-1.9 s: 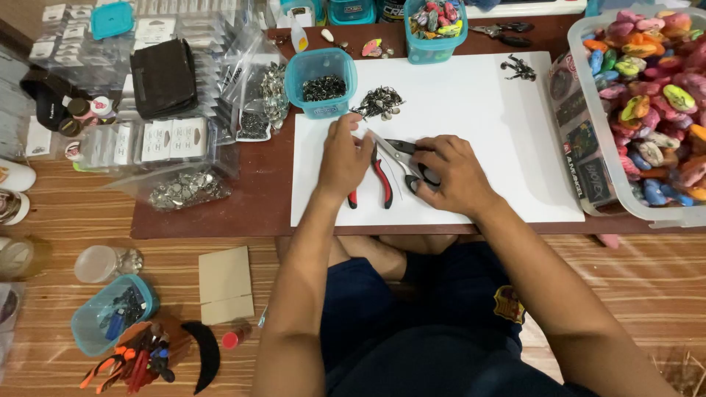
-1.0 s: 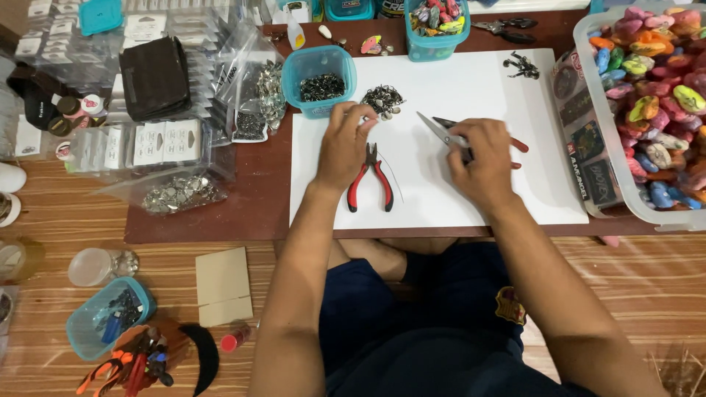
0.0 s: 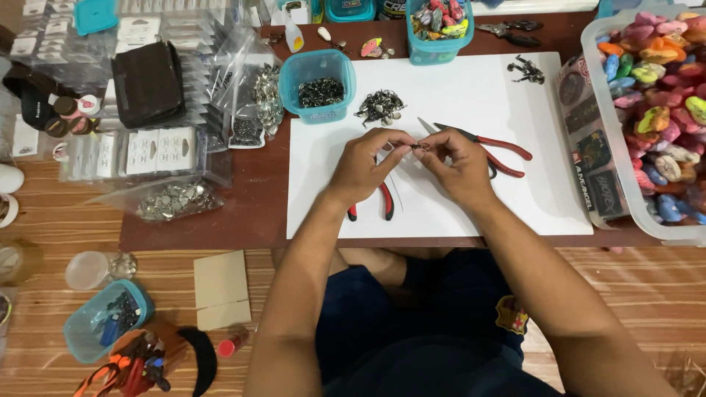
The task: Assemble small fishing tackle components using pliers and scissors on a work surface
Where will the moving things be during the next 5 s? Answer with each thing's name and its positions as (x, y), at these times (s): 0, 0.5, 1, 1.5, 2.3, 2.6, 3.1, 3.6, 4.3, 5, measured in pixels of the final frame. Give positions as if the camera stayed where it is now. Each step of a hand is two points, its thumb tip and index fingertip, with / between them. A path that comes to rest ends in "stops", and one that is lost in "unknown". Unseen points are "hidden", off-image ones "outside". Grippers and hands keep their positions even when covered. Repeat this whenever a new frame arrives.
black hook with silver blade: (417, 146) (414, 153) (416, 145) (400, 140) (422, 126) (430, 116) (446, 96) stops
black hook with silver blade: hidden hidden hidden hidden hidden hidden hidden (411, 133) (461, 105) (460, 103)
left hand: (408, 151)/(413, 142) (410, 144)/(412, 135) (410, 134)/(411, 121) (374, 121)/(379, 112) (372, 128)/(373, 113) (378, 130)/(378, 121) (387, 122)/(386, 119) (407, 137)/(407, 129) (381, 121)/(384, 111) (377, 129)/(381, 113)
right hand: (416, 155)/(420, 145) (414, 158)/(421, 155) (421, 152)/(422, 143) (424, 154)/(426, 149) (427, 132)/(424, 127) (455, 107)/(453, 93) (432, 123)/(427, 113) (413, 140)/(414, 129) (457, 110)/(462, 102) (411, 120)/(403, 104)

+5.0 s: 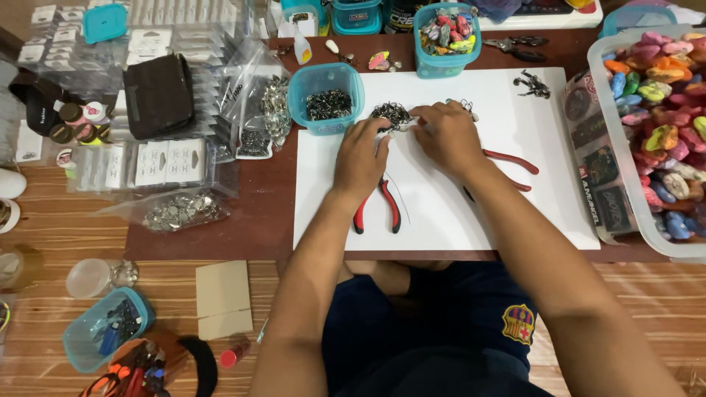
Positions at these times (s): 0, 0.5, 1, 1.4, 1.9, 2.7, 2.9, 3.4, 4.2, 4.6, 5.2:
black hook with silver blade: hidden (406, 127) (408, 137) (407, 140) (409, 141) (405, 140) (407, 142) (465, 109) hidden hidden hidden
left hand: (386, 139)/(390, 123) (389, 143)/(392, 129) (402, 133)/(402, 128) (401, 131)/(398, 132) (404, 134)/(405, 131) (400, 132)/(399, 129) (399, 132)/(400, 129) (389, 131)/(394, 118) (391, 143)/(380, 120) (388, 141)/(383, 117) (390, 145)/(387, 122)
right hand: (418, 130)/(411, 115) (414, 126)/(417, 122) (413, 144)/(415, 142) (415, 153)/(415, 136) (422, 144)/(416, 140) (416, 143)/(412, 141) (416, 148)/(417, 143) (472, 113)/(476, 114) (434, 130)/(432, 116) (422, 140)/(413, 118) (421, 130)/(424, 120)

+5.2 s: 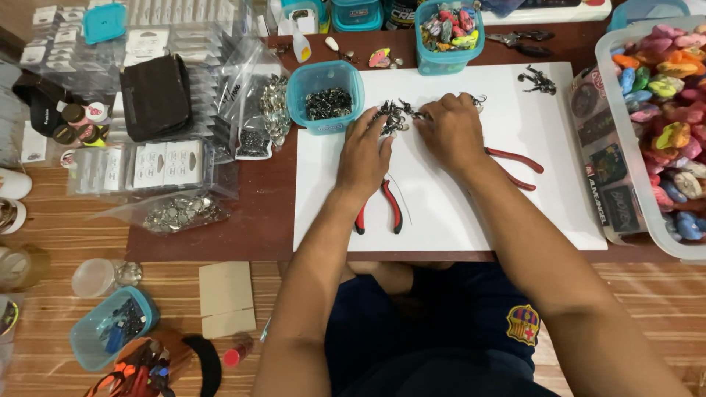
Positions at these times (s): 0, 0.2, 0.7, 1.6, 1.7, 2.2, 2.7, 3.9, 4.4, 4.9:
left hand: (389, 139)/(386, 116) (389, 139)/(387, 113) (408, 133)/(407, 112) (404, 126)/(407, 115) (405, 128)/(408, 118) (411, 132)/(413, 124) (404, 126)/(404, 106) (413, 133)/(407, 117) (422, 139)/(410, 116) (419, 139)/(407, 114)
right hand: (420, 123)/(423, 113) (425, 120)/(425, 116) (424, 118)/(426, 109) (429, 121)/(430, 110) (429, 121)/(431, 112) (427, 122)/(429, 114) (433, 114)/(431, 108) (428, 120)/(430, 113) (424, 124)/(426, 117) (424, 125)/(426, 119)

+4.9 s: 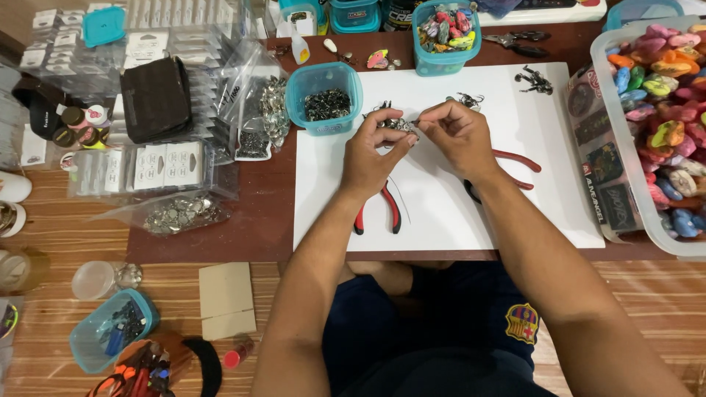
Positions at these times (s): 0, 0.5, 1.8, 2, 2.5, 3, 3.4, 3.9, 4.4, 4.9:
black hook with silver blade: hidden hidden (409, 140) (406, 133) (414, 124) (439, 106) (458, 99) hidden hidden hidden
left hand: (415, 140)/(402, 116) (414, 141)/(400, 116) (397, 144)/(400, 136) (398, 138)/(400, 132) (409, 137)/(407, 124) (377, 116)/(391, 111) (380, 124)/(390, 109) (376, 131)/(386, 108) (378, 135)/(403, 111) (352, 148)/(371, 121)
right hand: (420, 126)/(422, 120) (418, 126)/(420, 121) (449, 117)/(444, 105) (428, 135)/(422, 124) (424, 125)/(422, 120) (446, 107)/(445, 105) (466, 97)/(468, 93) (454, 107)/(452, 99) (429, 129)/(425, 114) (416, 138)/(413, 126)

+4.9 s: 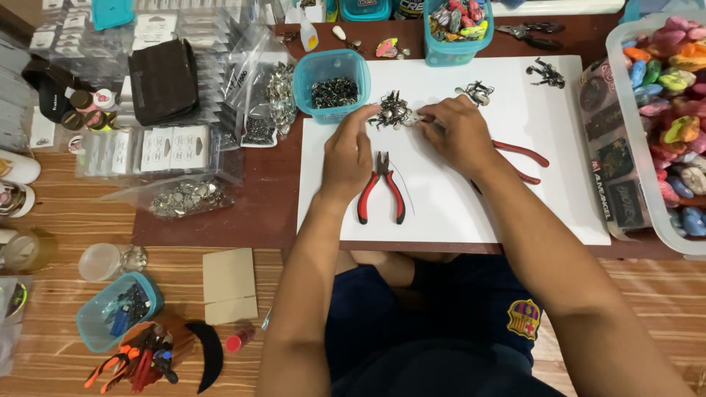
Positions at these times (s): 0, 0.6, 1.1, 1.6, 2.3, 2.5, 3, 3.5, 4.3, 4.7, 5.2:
tangled bunch of hooks with spinner blades: (394, 110) (389, 117) (407, 109) (410, 100) (398, 104) (402, 106) (415, 109) (428, 100) (428, 103) (442, 98) (434, 84)
left hand: (359, 135)/(379, 107) (371, 130)/(378, 113) (380, 124)/(382, 110) (375, 124)/(383, 110) (372, 132)/(377, 120) (370, 134)/(377, 119) (386, 126)/(390, 110) (388, 130)/(391, 112) (393, 131)/(393, 112) (429, 116)/(429, 89) (417, 102)/(419, 82)
right hand: (424, 127)/(421, 115) (406, 132)/(387, 105) (439, 120)/(439, 111) (420, 123)/(411, 108) (399, 101)/(397, 84) (400, 99)/(400, 99) (420, 112)/(422, 105) (442, 97)/(441, 92) (443, 95)/(449, 91) (448, 107)/(462, 103) (436, 119)/(452, 106)

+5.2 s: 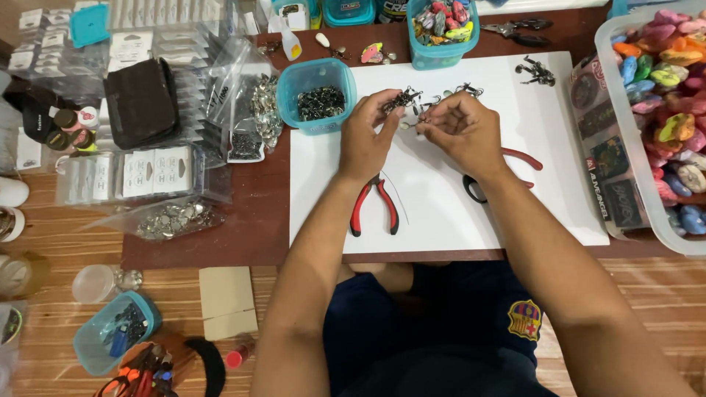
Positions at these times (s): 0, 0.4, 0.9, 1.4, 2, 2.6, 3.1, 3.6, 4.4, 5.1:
tangled bunch of hooks with spinner blades: (406, 100) (413, 108) (426, 116) (419, 115) (422, 120) (423, 114) (423, 117) (418, 120) (411, 116) (407, 113)
left hand: (397, 111)/(398, 90) (400, 117)/(404, 99) (410, 120)/(411, 102) (404, 117)/(409, 105) (413, 120)/(416, 106) (420, 130)/(417, 105) (414, 121)/(415, 113) (415, 118)/(409, 96) (396, 112)/(401, 99) (399, 110)/(404, 98)
right hand: (418, 126)/(433, 113) (434, 117)/(443, 104) (443, 105)/(446, 97) (441, 103)/(445, 95) (437, 111)/(437, 103) (443, 101)/(446, 94) (439, 103)/(441, 96) (438, 107)/(442, 100) (438, 112)/(444, 104) (426, 152)/(421, 144)

